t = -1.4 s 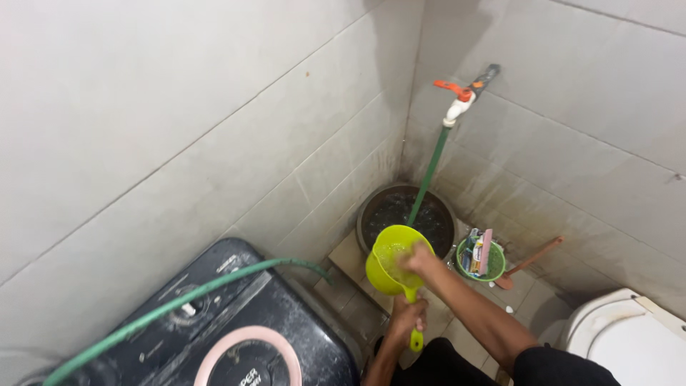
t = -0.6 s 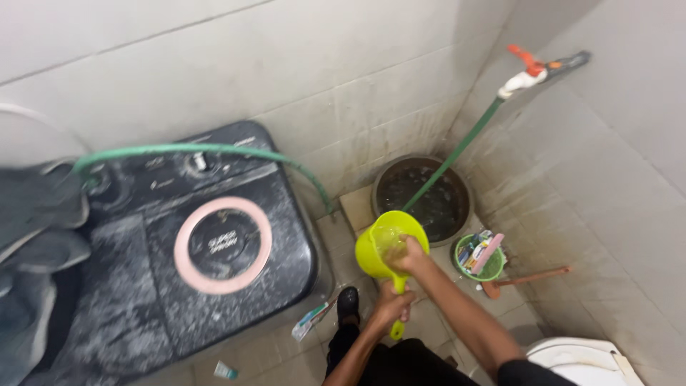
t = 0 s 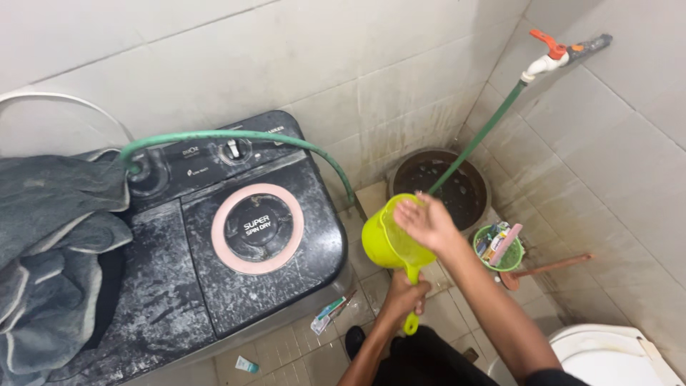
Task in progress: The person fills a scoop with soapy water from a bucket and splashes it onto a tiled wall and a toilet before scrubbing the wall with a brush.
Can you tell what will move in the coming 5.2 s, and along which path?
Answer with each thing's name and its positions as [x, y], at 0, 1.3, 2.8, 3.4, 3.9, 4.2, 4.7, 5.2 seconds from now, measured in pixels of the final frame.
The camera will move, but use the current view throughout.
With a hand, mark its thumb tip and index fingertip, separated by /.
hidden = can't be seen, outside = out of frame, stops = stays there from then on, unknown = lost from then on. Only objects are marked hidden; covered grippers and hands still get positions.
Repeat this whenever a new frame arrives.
lime green plastic water scoop: [397, 236] [401, 261] [459, 207] [467, 171] [451, 191] [451, 174] [486, 198] [522, 230]
left hand: [429, 286]/[423, 282] [412, 319]/[406, 311] [462, 254]/[458, 251] [463, 220]/[461, 217] [448, 232]/[446, 230] [452, 220]/[448, 218] [480, 240]/[477, 236] [498, 277]/[497, 271]
right hand: [417, 194]/[405, 201] [435, 258]/[418, 257] [479, 206]/[457, 207] [474, 190]/[457, 191] [581, 106]/[543, 100] [471, 187]/[454, 188] [572, 169]/[548, 156] [534, 257]/[509, 249]

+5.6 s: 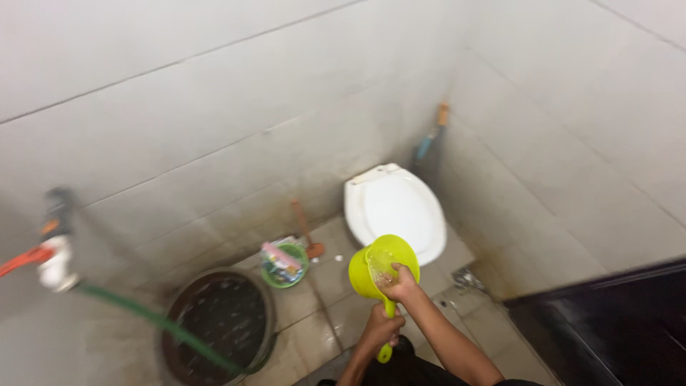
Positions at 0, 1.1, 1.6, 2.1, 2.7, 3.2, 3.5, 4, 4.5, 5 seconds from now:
lime green plastic water scoop: [383, 269] [493, 243] [537, 250] [556, 253] [504, 259] [473, 250] [462, 232] [381, 227] [300, 278] [289, 301]
left hand: [402, 322]/[398, 319] [492, 298]/[490, 293] [536, 295]/[528, 298] [554, 308]/[550, 306] [510, 307]/[508, 302] [491, 301]/[486, 298] [483, 272]/[477, 270] [401, 268]/[395, 266] [319, 295]/[327, 298] [293, 318]/[305, 324]
right hand: [392, 262]/[378, 268] [497, 250]/[475, 249] outside/[664, 195] [545, 267]/[527, 259] [626, 204]/[591, 192] [485, 247]/[463, 253] [586, 108]/[548, 106] [431, 195]/[402, 191] [337, 297]/[332, 307] [302, 316]/[302, 324]

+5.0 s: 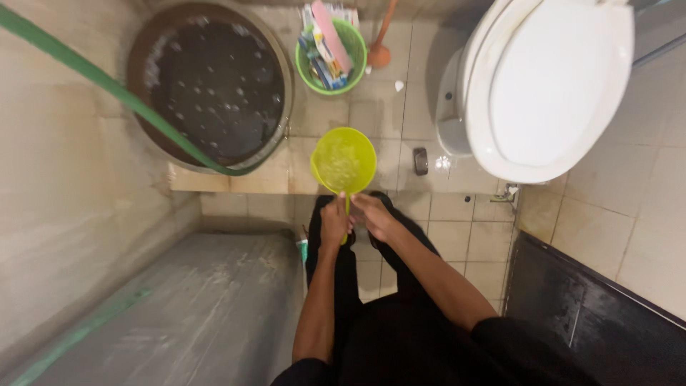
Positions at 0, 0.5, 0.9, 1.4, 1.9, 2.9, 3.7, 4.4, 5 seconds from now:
lime green plastic water scoop: [344, 164] [329, 158] [336, 166] stops
dark scrub brush with white bristles: [420, 161] [420, 161] [420, 161] [420, 161] [420, 161] [420, 161] [420, 161] [440, 158] [404, 164]
green tap hose: [123, 94] [123, 94] [123, 94] [123, 94] [123, 94] [108, 72] [266, 205] [304, 223] [289, 227]
left hand: [342, 193]/[351, 206] [329, 184]/[334, 189] [268, 166]/[270, 163] outside outside [214, 187]/[205, 188] [400, 230]/[384, 225] [402, 209]/[386, 219] [388, 207]/[374, 218]
right hand: [353, 195]/[346, 204] [337, 178]/[335, 180] [301, 140]/[298, 136] unknown

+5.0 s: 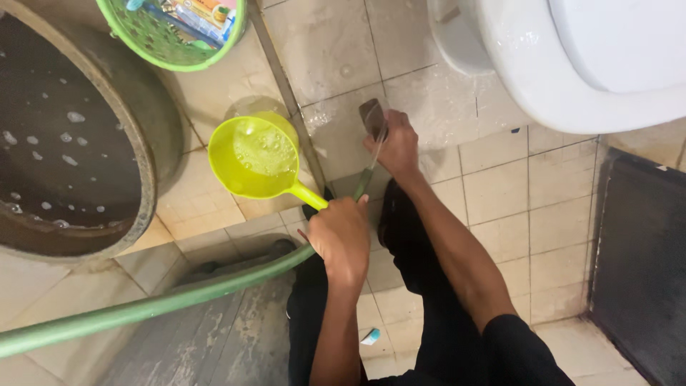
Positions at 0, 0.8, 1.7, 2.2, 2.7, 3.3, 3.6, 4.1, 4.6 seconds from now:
dark scrub brush with white bristles: [374, 119] [386, 149] [432, 185] outside outside outside hidden hidden hidden
green tap hose: [188, 297] [76, 270] hidden hidden hidden hidden hidden hidden hidden
left hand: [366, 198]/[348, 225] [354, 215]/[343, 214] unknown
right hand: [370, 139]/[385, 113] [395, 150]/[384, 154] [500, 227]/[434, 233] outside outside outside unknown

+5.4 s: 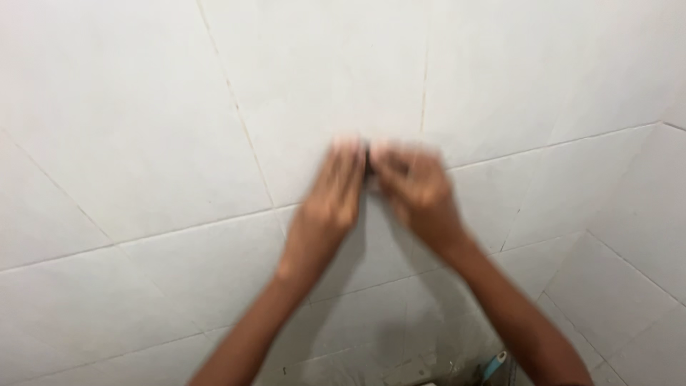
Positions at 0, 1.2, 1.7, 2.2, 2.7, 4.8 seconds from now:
dark scrub brush with white bristles: [369, 162] [372, 215] [367, 219] [381, 201] [383, 188] hidden
left hand: [335, 180]/[362, 155] [348, 220]/[373, 203] [355, 221]/[367, 204] [362, 202]/[381, 188] [359, 194]/[376, 183] [312, 125]/[320, 111]
right hand: [372, 187]/[371, 158] [370, 224]/[365, 211] [362, 230]/[354, 212] [383, 208]/[373, 197] [400, 203]/[398, 188] [390, 149]/[376, 133]

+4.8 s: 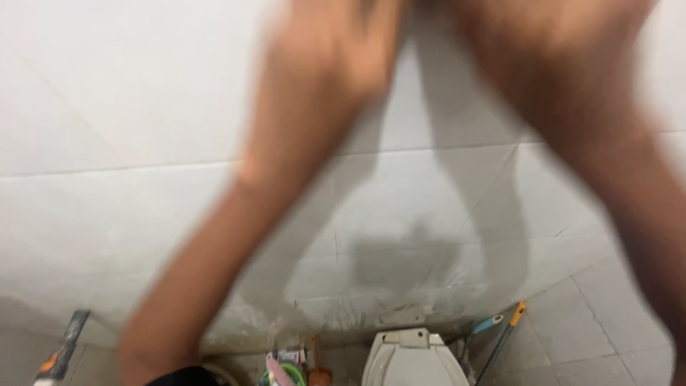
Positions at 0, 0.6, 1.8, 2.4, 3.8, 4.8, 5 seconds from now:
dark scrub brush with white bristles: hidden [395, 138] [404, 210] [417, 206] [465, 126] [381, 141] [370, 222]
left hand: [350, 36]/[362, 17] [361, 149]/[387, 133] [380, 219]/[398, 202] [390, 208]/[410, 193] [412, 168]/[424, 140] [342, 189]/[354, 169] [353, 233]/[366, 219]
right hand: [446, 81]/[434, 56] [403, 153]/[398, 139] [411, 221]/[405, 208] [418, 211]/[422, 201] [464, 155]/[473, 135] [399, 181]/[396, 163] [381, 232]/[372, 223]

